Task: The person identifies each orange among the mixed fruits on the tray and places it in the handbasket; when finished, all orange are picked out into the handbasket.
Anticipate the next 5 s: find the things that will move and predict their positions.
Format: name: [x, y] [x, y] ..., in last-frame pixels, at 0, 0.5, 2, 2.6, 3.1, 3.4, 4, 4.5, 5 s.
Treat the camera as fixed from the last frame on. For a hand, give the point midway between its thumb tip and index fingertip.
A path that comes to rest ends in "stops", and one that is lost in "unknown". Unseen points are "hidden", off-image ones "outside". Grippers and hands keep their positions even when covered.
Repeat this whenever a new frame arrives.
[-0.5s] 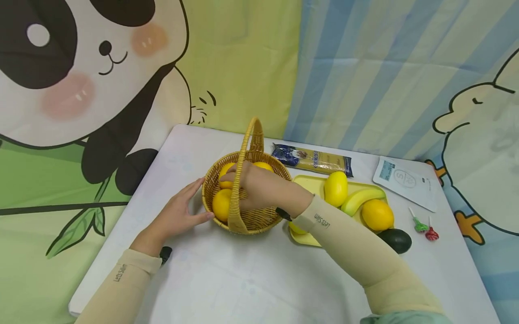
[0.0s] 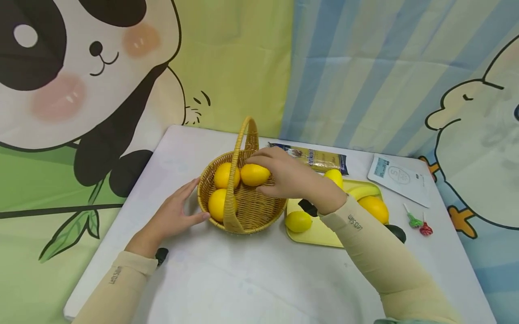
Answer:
right hand: [249, 176] [276, 170] [352, 177] [360, 189] [362, 195] [363, 196] [364, 201] stops

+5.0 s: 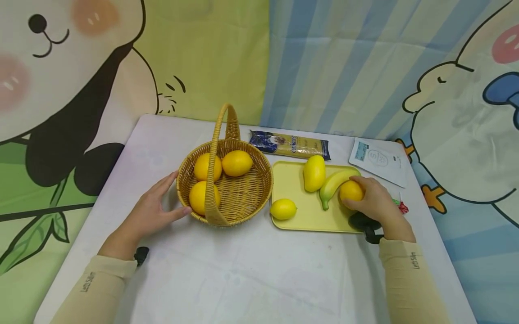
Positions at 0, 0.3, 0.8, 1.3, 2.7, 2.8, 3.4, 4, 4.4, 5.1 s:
orange: [352, 193] [353, 192] [355, 185] [350, 177] [304, 154] [299, 154] [262, 160] [236, 172] [230, 177] [228, 187]
right hand: [345, 190] [346, 188] [347, 182] [343, 173] [296, 153] [291, 153] [252, 160] [228, 175] [222, 179] [223, 194]

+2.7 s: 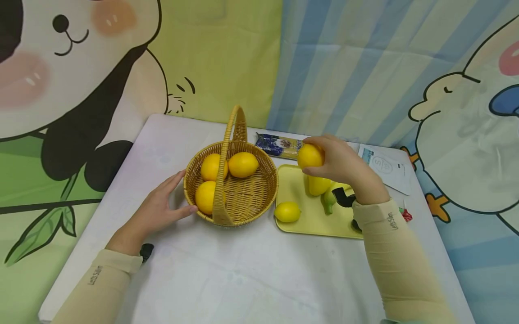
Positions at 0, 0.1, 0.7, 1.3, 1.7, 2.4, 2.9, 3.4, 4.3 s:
orange: [311, 157] [305, 156] [268, 162] [242, 173] [236, 178] [234, 187] [234, 190] [235, 191] [240, 191]
right hand: [303, 156] [297, 156] [259, 162] [235, 175] [229, 179] [229, 194] [230, 194] [227, 193] [230, 176]

